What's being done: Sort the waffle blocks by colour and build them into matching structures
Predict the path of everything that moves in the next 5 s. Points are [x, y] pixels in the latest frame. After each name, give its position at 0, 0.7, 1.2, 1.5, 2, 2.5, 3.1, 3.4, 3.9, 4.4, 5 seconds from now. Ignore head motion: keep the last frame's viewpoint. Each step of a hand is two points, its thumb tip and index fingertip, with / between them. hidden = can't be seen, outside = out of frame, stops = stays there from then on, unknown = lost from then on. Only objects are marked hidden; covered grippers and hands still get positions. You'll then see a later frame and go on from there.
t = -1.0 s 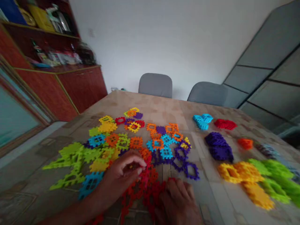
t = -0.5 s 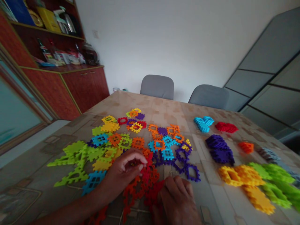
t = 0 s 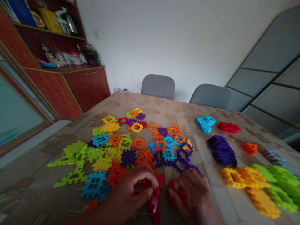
stack of solid red waffle blocks: [178, 195] hidden hidden hidden hidden hidden [173, 186] [174, 186] [177, 193] [177, 196] [178, 196]
bunch of red cut-out waffle blocks: [155, 197] [155, 200] [155, 200] [155, 200] [155, 200] [155, 200] [155, 200] [155, 200] [154, 201] stops
left hand: [153, 187]/[157, 191] outside/[143, 217] [141, 207]/[147, 194] [146, 202]/[151, 188] [147, 206]/[150, 189] [144, 207]/[145, 200] [144, 203]/[146, 198] [141, 197]/[147, 191] [139, 209]/[157, 188] [150, 219]/[172, 185] [160, 220]/[173, 191]
right hand: [174, 188]/[175, 195] [159, 200]/[165, 203] [163, 200]/[164, 202] [168, 199]/[168, 201] [163, 200]/[164, 203] [164, 194]/[166, 199] [159, 201]/[164, 203] [158, 202]/[162, 204] [184, 198]/[178, 187] [183, 215]/[174, 176] [185, 210]/[174, 172]

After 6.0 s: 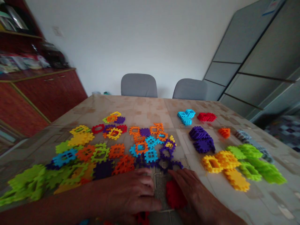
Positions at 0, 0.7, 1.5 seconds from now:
bunch of red cut-out waffle blocks: [142, 218] [147, 210] [146, 209]
left hand: [147, 224]/[159, 213] outside/[155, 181] [144, 218]/[154, 180]
right hand: [185, 207]/[167, 173] [188, 206]/[167, 173] [187, 215]/[167, 174]

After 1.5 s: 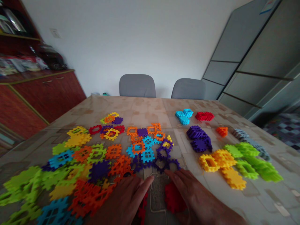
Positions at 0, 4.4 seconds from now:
bunch of red cut-out waffle blocks: [142, 209] [151, 172]
left hand: [140, 218]/[151, 181] [144, 181]/[158, 152]
right hand: [183, 214]/[164, 174] [199, 116]/[199, 117]

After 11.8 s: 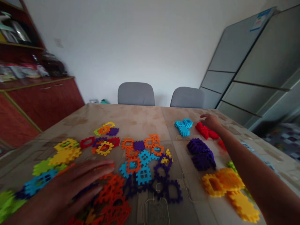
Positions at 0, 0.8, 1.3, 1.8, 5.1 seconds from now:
red open-frame waffle block: [88, 142] [88, 142] [88, 142] [88, 144] outside
red window waffle block: [114, 142] [114, 142] [114, 142] [114, 142] outside
right hand: [199, 120]/[200, 118] outside outside [124, 174]/[113, 163] outside/[146, 206]

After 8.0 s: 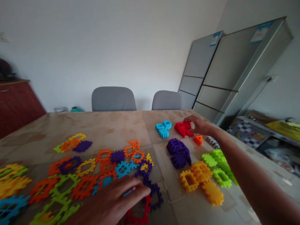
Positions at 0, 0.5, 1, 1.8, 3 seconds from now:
red open-frame waffle block: [139, 211] hidden hidden [138, 151] [181, 124]
right hand: [189, 130]/[182, 124] [184, 123]/[183, 121] [183, 124]/[183, 121] [144, 159]/[139, 147] [180, 125]/[180, 122]

